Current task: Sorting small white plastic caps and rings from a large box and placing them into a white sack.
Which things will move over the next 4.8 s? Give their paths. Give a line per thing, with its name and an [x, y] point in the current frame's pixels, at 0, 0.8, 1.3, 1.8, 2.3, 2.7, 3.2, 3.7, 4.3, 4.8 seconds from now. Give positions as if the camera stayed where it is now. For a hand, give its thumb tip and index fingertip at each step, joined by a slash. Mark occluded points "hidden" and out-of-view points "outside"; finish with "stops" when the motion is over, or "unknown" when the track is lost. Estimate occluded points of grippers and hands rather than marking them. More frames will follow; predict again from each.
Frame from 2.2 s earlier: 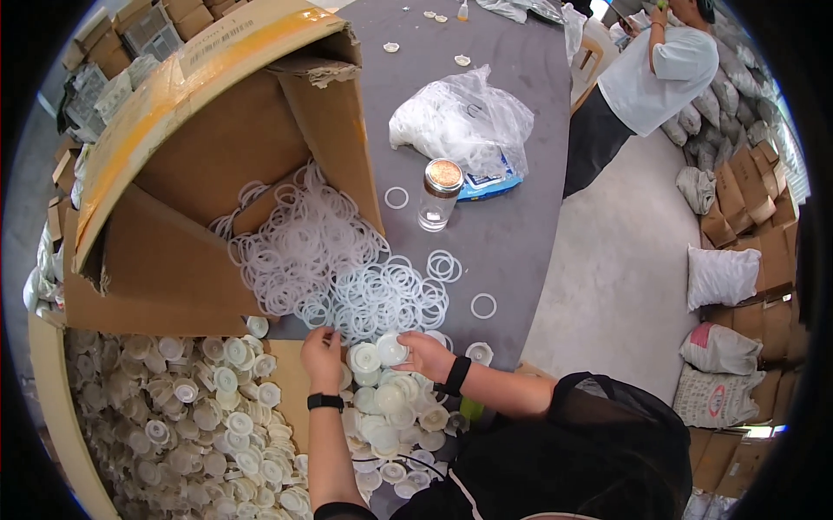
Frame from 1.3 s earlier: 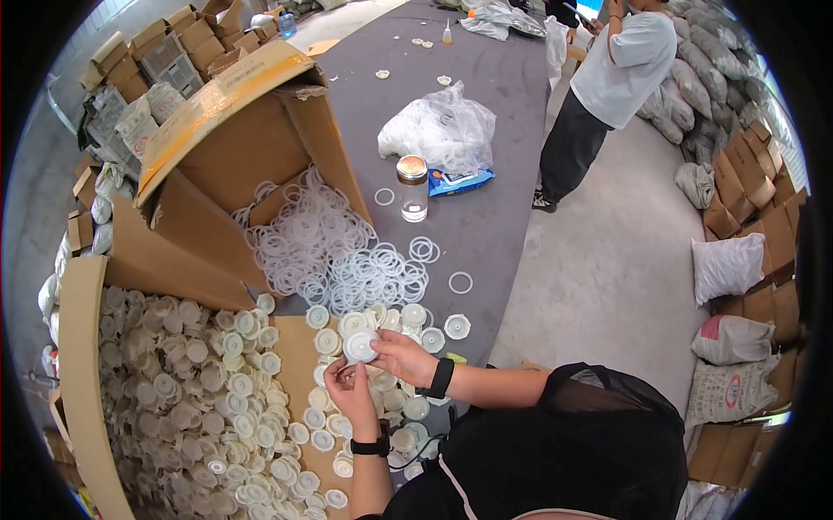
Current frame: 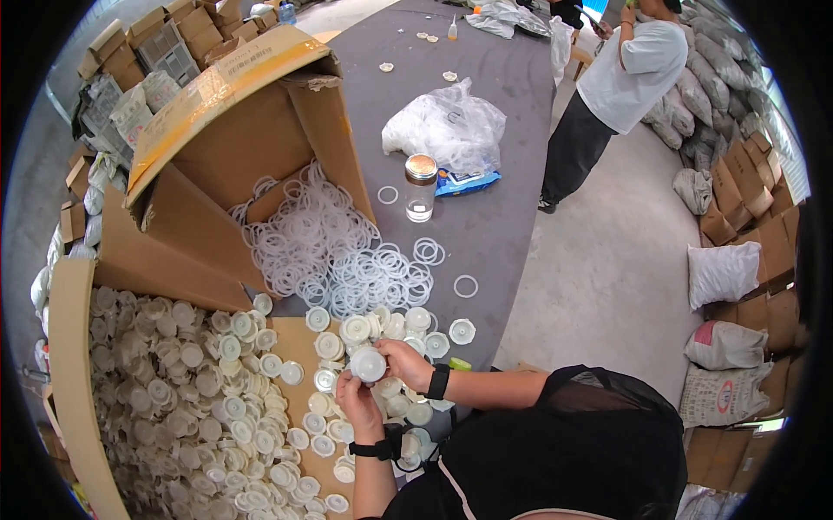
white plastic cap: hidden [354, 330] [367, 321] [380, 317] [369, 333] [365, 357] [353, 391] [368, 412] [355, 395] hidden
translucent sealing ring: hidden hidden hidden [337, 307] [363, 330] [364, 360] [352, 395] [367, 414] [355, 397] hidden
left hand: [352, 376]/[354, 372] [325, 321]/[316, 323] [339, 304]/[336, 306] [341, 313]/[336, 310] [363, 355]/[362, 349] [370, 387]/[370, 378] [342, 405]/[334, 399] [342, 413]/[340, 405] [354, 400]/[351, 382] [300, 355]/[303, 347]
right hand: [379, 348]/[369, 353] [359, 350]/[357, 358] [374, 310]/[372, 312] [392, 309]/[384, 308] [386, 328]/[373, 328] [380, 357]/[370, 349] [370, 387]/[358, 380] [370, 391]/[362, 394] [364, 377]/[349, 383] [353, 389]/[348, 390]

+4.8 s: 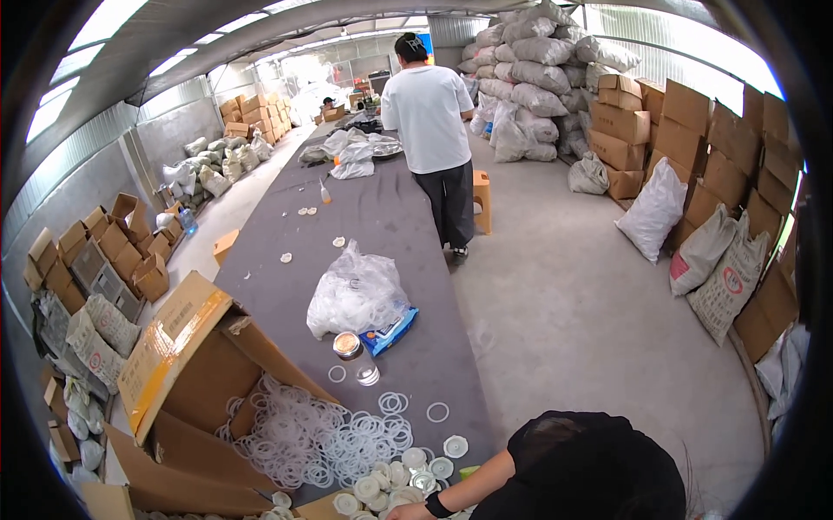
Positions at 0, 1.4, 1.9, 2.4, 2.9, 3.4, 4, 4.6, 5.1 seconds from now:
white plastic cap: hidden [389, 484] [380, 477] [386, 486] [397, 517] outside outside outside hidden
translucent sealing ring: hidden hidden [327, 487] [345, 505] outside outside outside outside hidden
left hand: outside [331, 484]/[324, 482] [322, 488]/[317, 485] [333, 501]/[333, 503] outside outside outside outside outside
right hand: outside [390, 477]/[391, 485] [384, 469]/[384, 474] [393, 479]/[389, 482] [409, 508]/[398, 512] outside outside outside outside

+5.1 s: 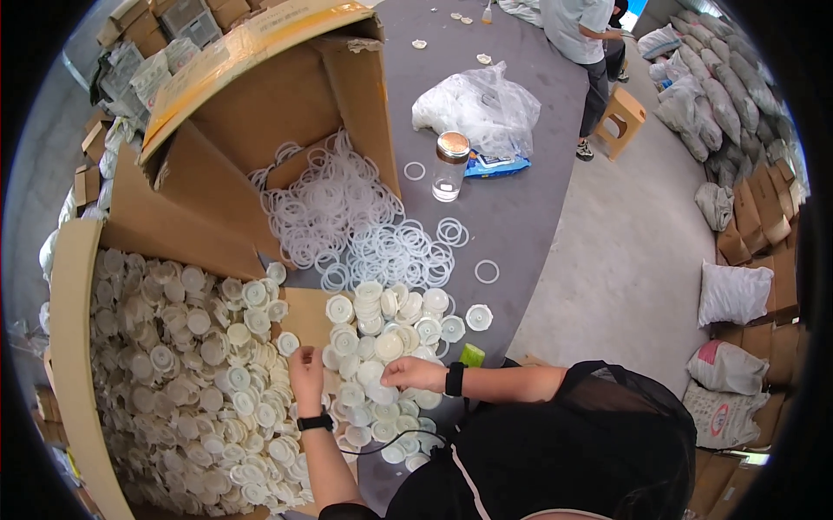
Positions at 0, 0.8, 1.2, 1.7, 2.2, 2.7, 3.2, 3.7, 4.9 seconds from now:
white plastic cap: hidden [359, 316] [380, 311] [385, 318] [380, 363] [359, 407] [364, 432] [360, 432] [377, 452]
translucent sealing ring: hidden hidden hidden hidden [316, 346] [355, 410] [360, 434] [358, 435] [373, 452]
left hand: [318, 352]/[316, 352] [336, 308]/[339, 313] [319, 284]/[315, 280] [312, 307]/[308, 299] [309, 361]/[306, 358] [342, 421]/[341, 421] [357, 450]/[355, 444] [352, 452]/[352, 448] [355, 455]/[352, 456]
right hand: [383, 381]/[384, 387] [366, 312]/[362, 315] [388, 302]/[383, 309] [396, 309]/[390, 316] [391, 361]/[385, 357] [376, 401]/[363, 401] [372, 404]/[355, 410] [366, 409]/[350, 416] [378, 438]/[370, 435]

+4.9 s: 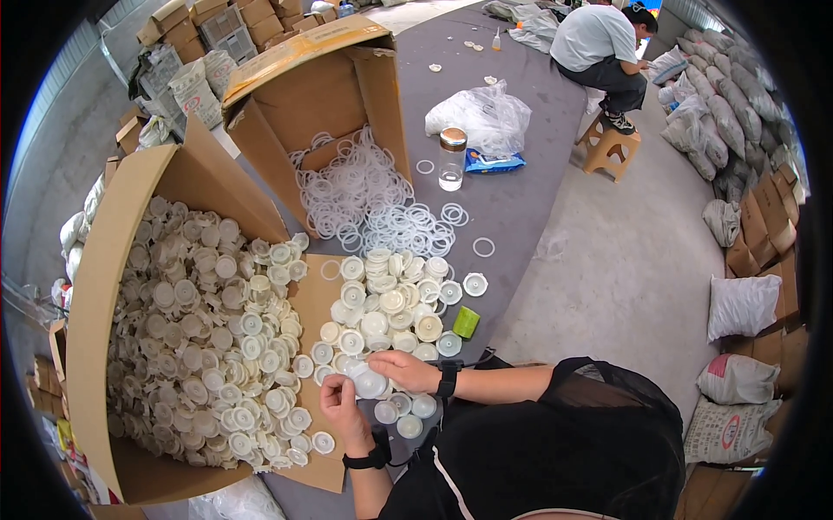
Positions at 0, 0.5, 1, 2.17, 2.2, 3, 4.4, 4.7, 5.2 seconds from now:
white plastic cap: [370, 382] [367, 392] [374, 395] [361, 368] [358, 369] [352, 379] [383, 354] [386, 339] hidden
translucent sealing ring: [366, 382] [364, 392] [372, 396] [362, 372] [359, 373] [352, 380] [381, 354] [386, 339] hidden
left hand: [348, 382]/[345, 382] [349, 392]/[342, 387] [351, 388]/[346, 387] [384, 384]/[379, 383] [386, 385]/[381, 383] [343, 396]/[341, 379] [363, 338]/[369, 346] [366, 316]/[370, 325] [296, 285]/[284, 272]
right hand: [372, 364]/[365, 368] [372, 380]/[366, 385] [376, 383]/[371, 388] [374, 368]/[369, 370] [373, 368]/[369, 370] [370, 369]/[359, 371] [383, 332]/[380, 343] [380, 317]/[382, 331] [380, 308]/[378, 319]

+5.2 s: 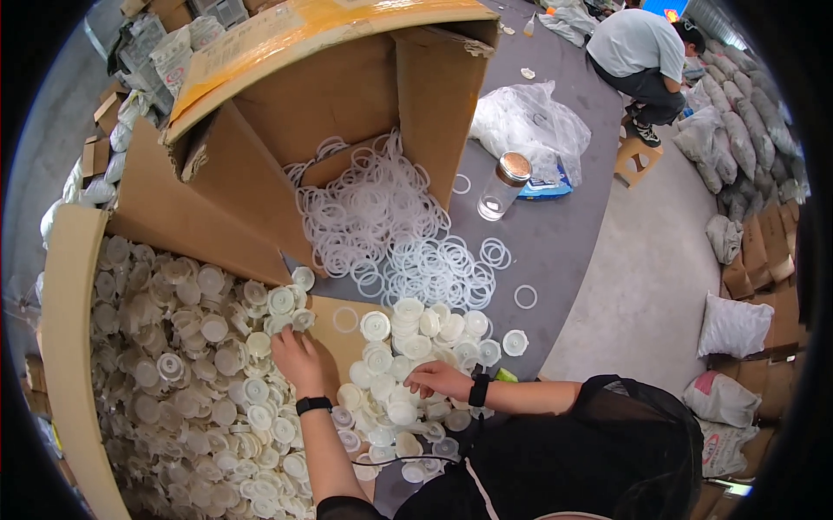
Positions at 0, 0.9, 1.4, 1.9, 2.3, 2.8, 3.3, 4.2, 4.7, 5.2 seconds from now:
white plastic cap: hidden hidden [405, 342] [405, 356] [401, 397] [394, 449] [407, 487] [398, 460] hidden hidden
translucent sealing ring: [345, 318] [345, 318] [345, 319] [375, 352] [400, 404] [393, 454] [407, 492] [398, 463] hidden hidden
left hand: [303, 341]/[288, 327] [326, 370]/[322, 362] [350, 329]/[346, 326] [359, 362]/[363, 361] [383, 413]/[384, 413] [374, 459]/[371, 459] [383, 496]/[380, 496] [380, 458]/[378, 451] [331, 373]/[324, 365] [358, 361]/[352, 356]
right hand: [411, 377]/[408, 387] [395, 375]/[388, 374] [403, 350]/[403, 341] [411, 352]/[404, 350] [417, 390]/[401, 384] [408, 450]/[390, 439] [413, 476]/[396, 475] [413, 442]/[402, 440] [437, 400]/[425, 406] [418, 358]/[410, 352]

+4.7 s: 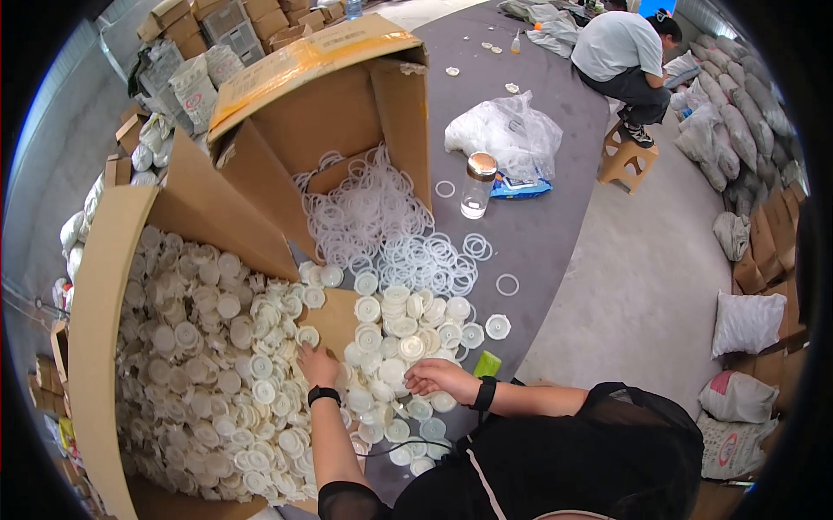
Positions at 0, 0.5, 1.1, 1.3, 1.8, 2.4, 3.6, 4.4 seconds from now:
white plastic cap: hidden hidden [442, 316] [444, 312] [417, 355] [387, 417] [403, 411] hidden
translucent sealing ring: hidden hidden hidden [398, 295] [412, 358] [384, 419] [399, 411] hidden
left hand: [330, 356]/[324, 350] [349, 337]/[345, 333] [403, 287]/[398, 283] [399, 294]/[396, 290] [399, 364]/[398, 366] [370, 428]/[368, 428] [382, 413]/[379, 411] [325, 304]/[308, 295]
right hand: [417, 370]/[408, 377] [402, 334]/[398, 333] [449, 307]/[439, 309] [456, 304]/[443, 307] [431, 344]/[418, 347] [402, 407]/[386, 408] [401, 390]/[394, 398] [426, 336]/[416, 340]

